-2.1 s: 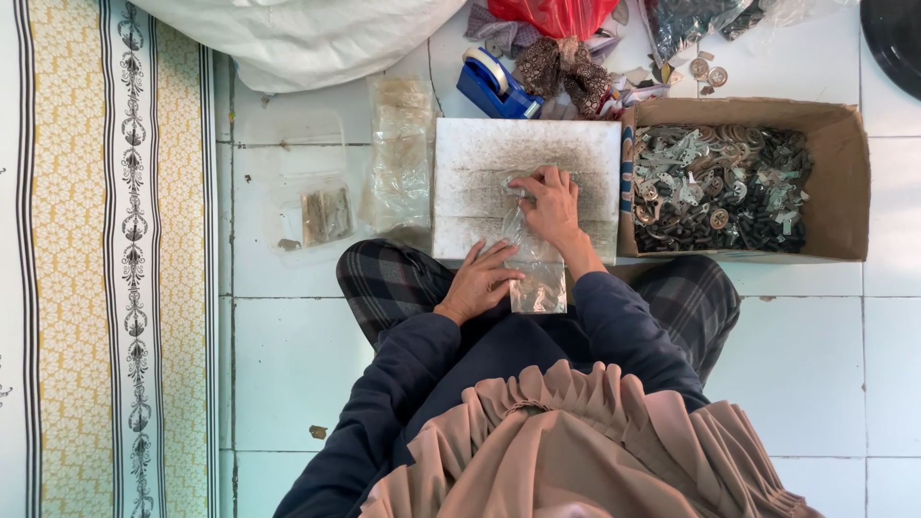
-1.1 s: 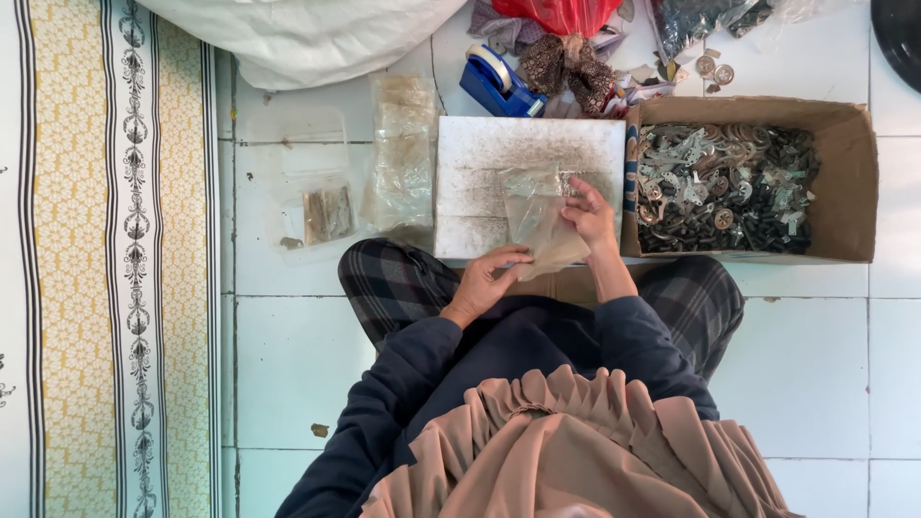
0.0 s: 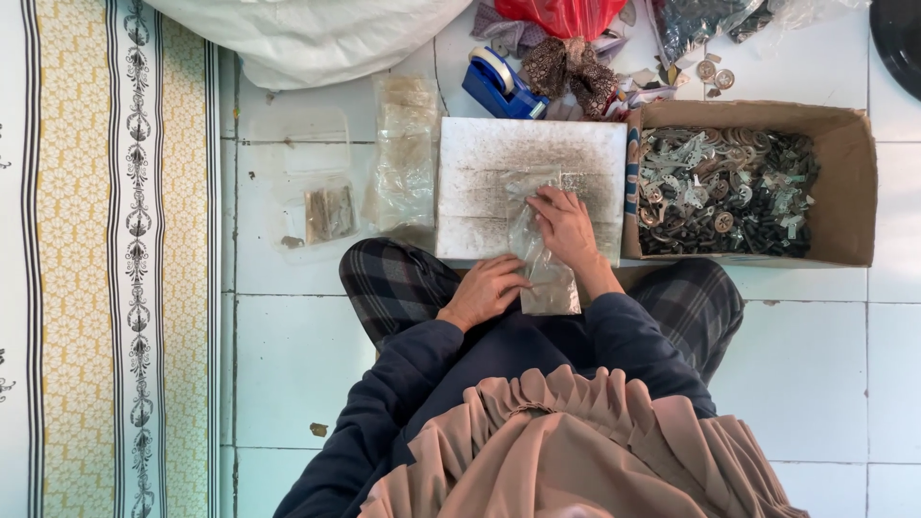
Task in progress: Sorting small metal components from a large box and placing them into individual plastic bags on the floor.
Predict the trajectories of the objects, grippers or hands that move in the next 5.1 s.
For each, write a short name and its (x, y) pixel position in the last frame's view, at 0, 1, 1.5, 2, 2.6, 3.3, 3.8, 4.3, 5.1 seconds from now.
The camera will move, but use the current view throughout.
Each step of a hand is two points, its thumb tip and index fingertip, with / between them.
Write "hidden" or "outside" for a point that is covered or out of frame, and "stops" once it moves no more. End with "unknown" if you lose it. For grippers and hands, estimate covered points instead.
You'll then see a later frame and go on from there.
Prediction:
clear plastic bag: (545, 262) (536, 249) (529, 221) (536, 221) (529, 224) (532, 225) (534, 224) (533, 216) (537, 216)
left hand: (520, 287)/(529, 285) (517, 275)/(526, 265) (503, 238)/(504, 241) (543, 266)/(538, 217) (537, 270)/(529, 220) (525, 253)/(531, 220) (526, 244)/(532, 225) (523, 224)/(515, 216) (519, 216)/(518, 210)
right hand: (538, 219)/(527, 200) (558, 264)/(550, 254) (555, 228)/(559, 224) (553, 224)/(560, 221) (522, 227)/(524, 200) (520, 255)/(535, 205) (536, 248)/(536, 210) (543, 219)/(549, 218) (551, 221)/(553, 214)

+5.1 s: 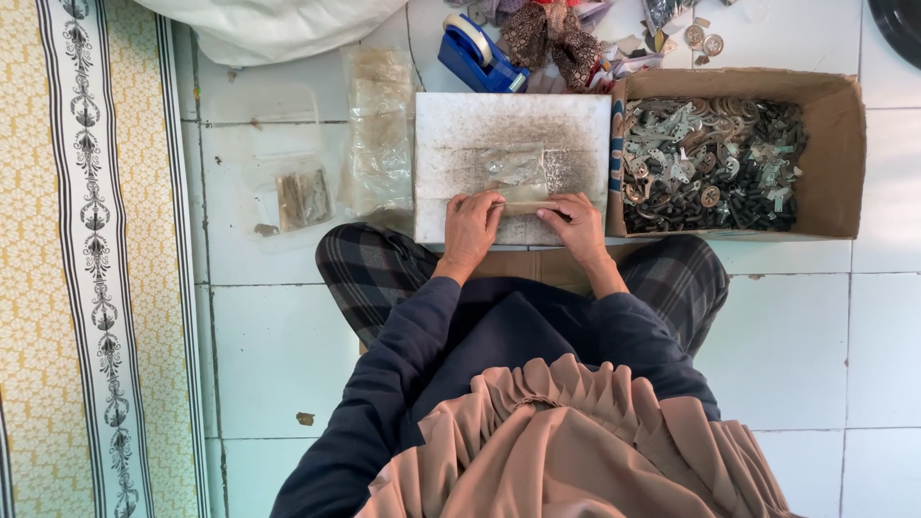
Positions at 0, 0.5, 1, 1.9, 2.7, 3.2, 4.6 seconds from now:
left hand: (504, 207)/(502, 201) (498, 195)/(492, 195) (495, 192)/(487, 191) (533, 235)/(525, 195) (508, 218)/(517, 197) (504, 211)/(511, 205) (505, 224)/(505, 225)
right hand: (537, 212)/(539, 205) (538, 199)/(543, 190) (540, 196)/(548, 187) (534, 202)/(535, 187) (530, 216)/(524, 197) (529, 208)/(526, 204) (524, 225)/(521, 220)

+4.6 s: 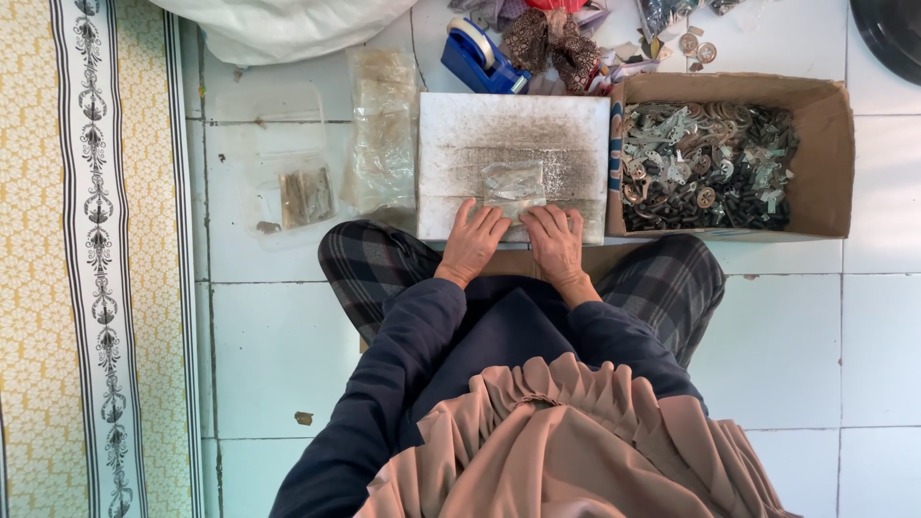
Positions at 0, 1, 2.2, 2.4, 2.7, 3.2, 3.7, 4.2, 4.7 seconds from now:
left hand: (506, 220)/(505, 221) (498, 214)/(489, 218) (502, 210)/(503, 207) (500, 213)/(501, 205) (501, 214)/(499, 205) (501, 208)/(489, 208) (499, 205)/(482, 207) stops
right hand: (524, 221)/(521, 216) (537, 214)/(539, 210) (536, 210)/(534, 206) (533, 214)/(534, 206) (534, 212)/(535, 202) (539, 203)/(546, 203) (537, 202)/(552, 206) stops

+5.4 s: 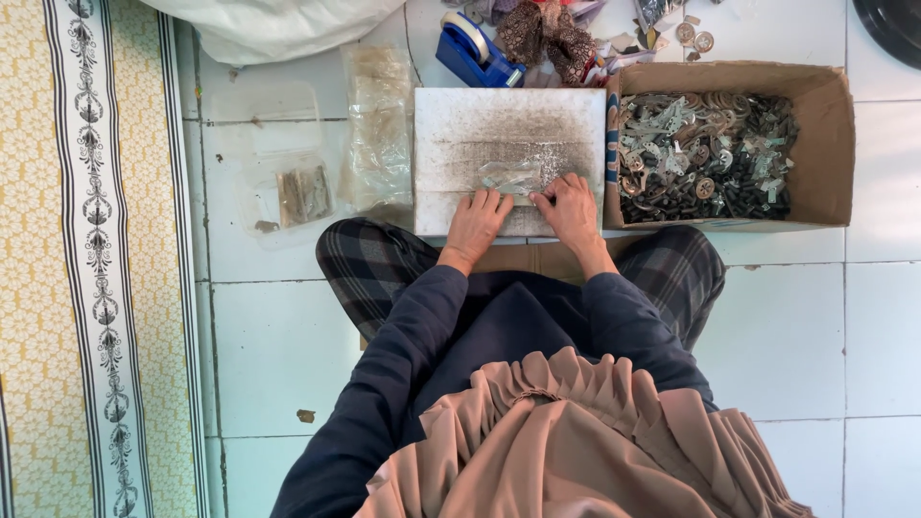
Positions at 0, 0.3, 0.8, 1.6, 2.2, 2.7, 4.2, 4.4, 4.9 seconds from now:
piece of clear tape: hidden hidden hidden hidden hidden hidden (530, 167) (517, 195) (514, 198)
left hand: (503, 198)/(503, 197) (504, 202)/(509, 197) (515, 227)/(509, 200) (527, 234)/(520, 205) (523, 233)/(521, 198) stops
right hand: (531, 199)/(551, 201) (531, 199)/(551, 201) (531, 200)/(551, 201) (541, 100)/(546, 97) (516, 65)/(515, 65) (525, 56)/(525, 61) (546, 160)/(539, 162) (531, 187)/(526, 189) (523, 191)/(518, 191)

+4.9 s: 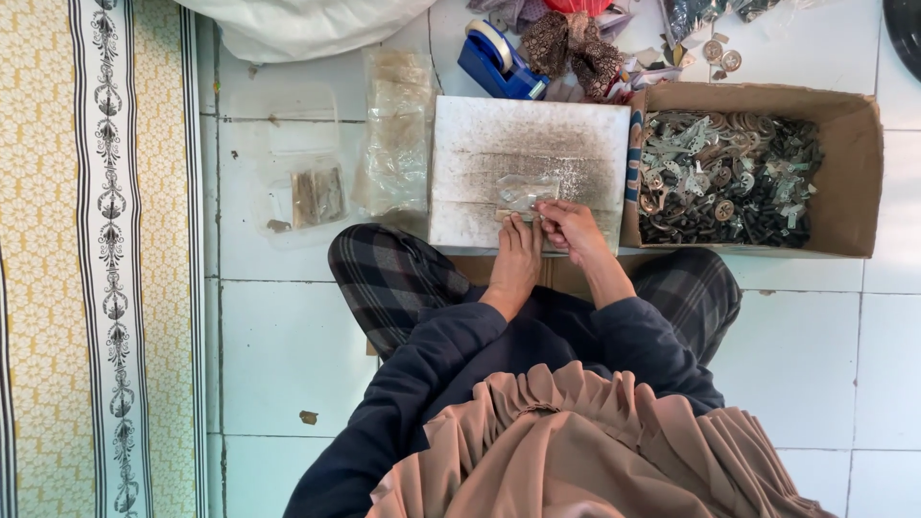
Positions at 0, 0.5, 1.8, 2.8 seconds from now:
right hand: (541, 203)/(536, 203) (541, 208)/(536, 204) (533, 210)/(535, 204) (544, 226)/(545, 215)

